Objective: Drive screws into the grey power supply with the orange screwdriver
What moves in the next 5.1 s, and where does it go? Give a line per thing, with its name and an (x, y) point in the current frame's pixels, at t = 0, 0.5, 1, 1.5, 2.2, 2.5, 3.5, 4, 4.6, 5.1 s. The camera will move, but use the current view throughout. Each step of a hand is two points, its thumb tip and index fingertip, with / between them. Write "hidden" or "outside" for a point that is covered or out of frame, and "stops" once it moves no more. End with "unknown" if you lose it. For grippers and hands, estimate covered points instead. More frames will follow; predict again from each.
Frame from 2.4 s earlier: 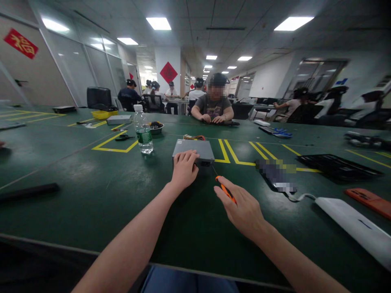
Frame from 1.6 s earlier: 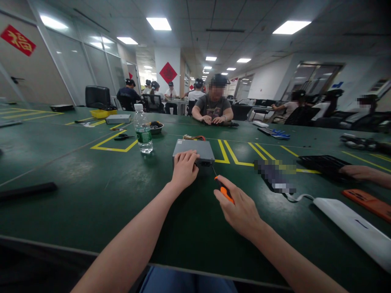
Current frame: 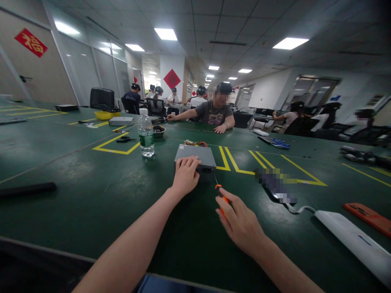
orange and black screwdriver: (220, 192) (223, 192) (226, 191) (214, 190) (213, 189) (207, 193) (207, 193) (203, 194) stops
right hand: (222, 208)/(218, 199) (223, 203)/(220, 199) (229, 203)/(229, 196) (217, 202)/(216, 195) (218, 203)/(211, 197) (210, 212)/(198, 202) (200, 217)/(204, 202) (199, 222)/(199, 206) (201, 219)/(201, 209) (203, 219)/(200, 209)

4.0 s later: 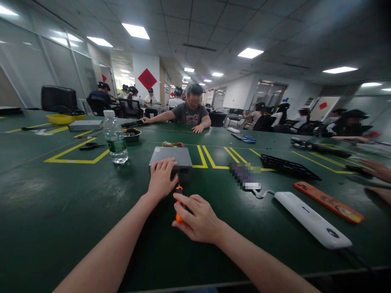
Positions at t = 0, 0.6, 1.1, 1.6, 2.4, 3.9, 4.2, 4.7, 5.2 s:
orange and black screwdriver: (179, 195) (179, 195) (179, 194) (181, 193) (179, 195) (185, 192) (182, 194) (192, 189) (187, 193)
right hand: (176, 224)/(175, 207) (178, 220)/(177, 210) (180, 220)/(176, 211) (180, 219)/(177, 209) (179, 222)/(176, 209) (187, 210)/(184, 201) (183, 214)/(178, 209) (193, 199)/(195, 199) (186, 200)/(190, 201)

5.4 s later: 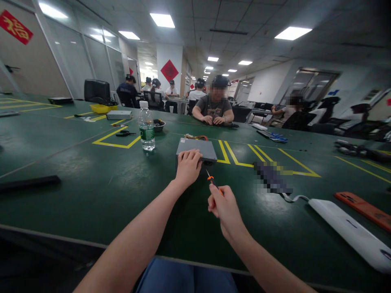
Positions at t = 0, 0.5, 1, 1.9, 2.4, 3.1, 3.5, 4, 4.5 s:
orange and black screwdriver: (212, 181) (209, 180) (211, 184) (227, 187) (225, 187) (222, 181) (220, 184) (227, 182) (221, 185)
right hand: (211, 183)/(214, 191) (211, 180)/(213, 184) (214, 188)/(215, 189) (228, 195)/(228, 189) (225, 194)/(226, 187) (224, 192)/(222, 186) (223, 197)/(212, 193) (228, 196)/(225, 190) (224, 206)/(216, 195)

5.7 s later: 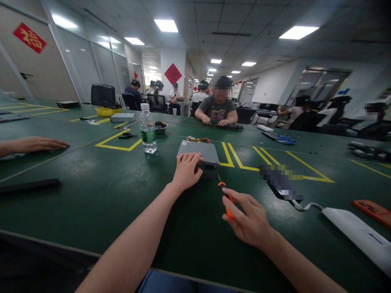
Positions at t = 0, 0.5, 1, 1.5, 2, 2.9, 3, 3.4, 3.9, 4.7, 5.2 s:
orange and black screwdriver: (223, 190) (220, 190) (220, 190) (221, 190) (224, 192) (230, 187) (229, 187) (228, 187) (226, 189) (227, 187) (228, 187)
right hand: (227, 214)/(223, 202) (224, 214)/(217, 204) (225, 213)/(220, 201) (224, 210)/(219, 202) (226, 209)/(222, 199) (232, 201)/(228, 198) (232, 203)/(225, 199) (228, 201)/(224, 199) (227, 201)/(220, 199) (228, 203)/(225, 198) (228, 199)/(229, 195)

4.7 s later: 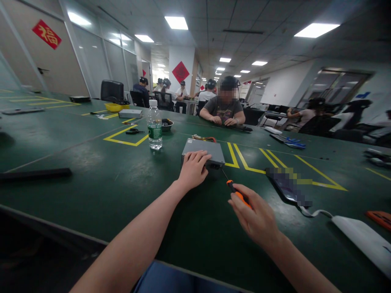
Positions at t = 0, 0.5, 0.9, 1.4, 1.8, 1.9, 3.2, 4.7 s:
orange and black screwdriver: (233, 187) (233, 187) (233, 190) (224, 189) (224, 187) (224, 186) (216, 186) (212, 188)
right hand: (233, 203)/(230, 197) (233, 199)/(234, 195) (231, 199)/(235, 196) (227, 201)/(229, 195) (226, 198)/(228, 192) (226, 198)/(228, 192) (220, 209)/(217, 201) (212, 211)/(207, 200)

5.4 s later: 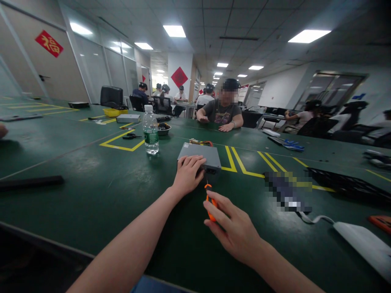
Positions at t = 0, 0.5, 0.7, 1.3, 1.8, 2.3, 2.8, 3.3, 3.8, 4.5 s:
orange and black screwdriver: (209, 193) (210, 194) (204, 196) (210, 194) (212, 190) (217, 186) (217, 187) (214, 190) (212, 191) (215, 188)
right hand: (211, 219)/(205, 205) (209, 218)/(205, 205) (204, 219)/(199, 206) (210, 217)/(203, 205) (212, 205)/(210, 195) (221, 201)/(217, 193) (216, 200)/(214, 196) (217, 203)/(208, 199) (215, 202)/(205, 201) (215, 199)/(210, 196)

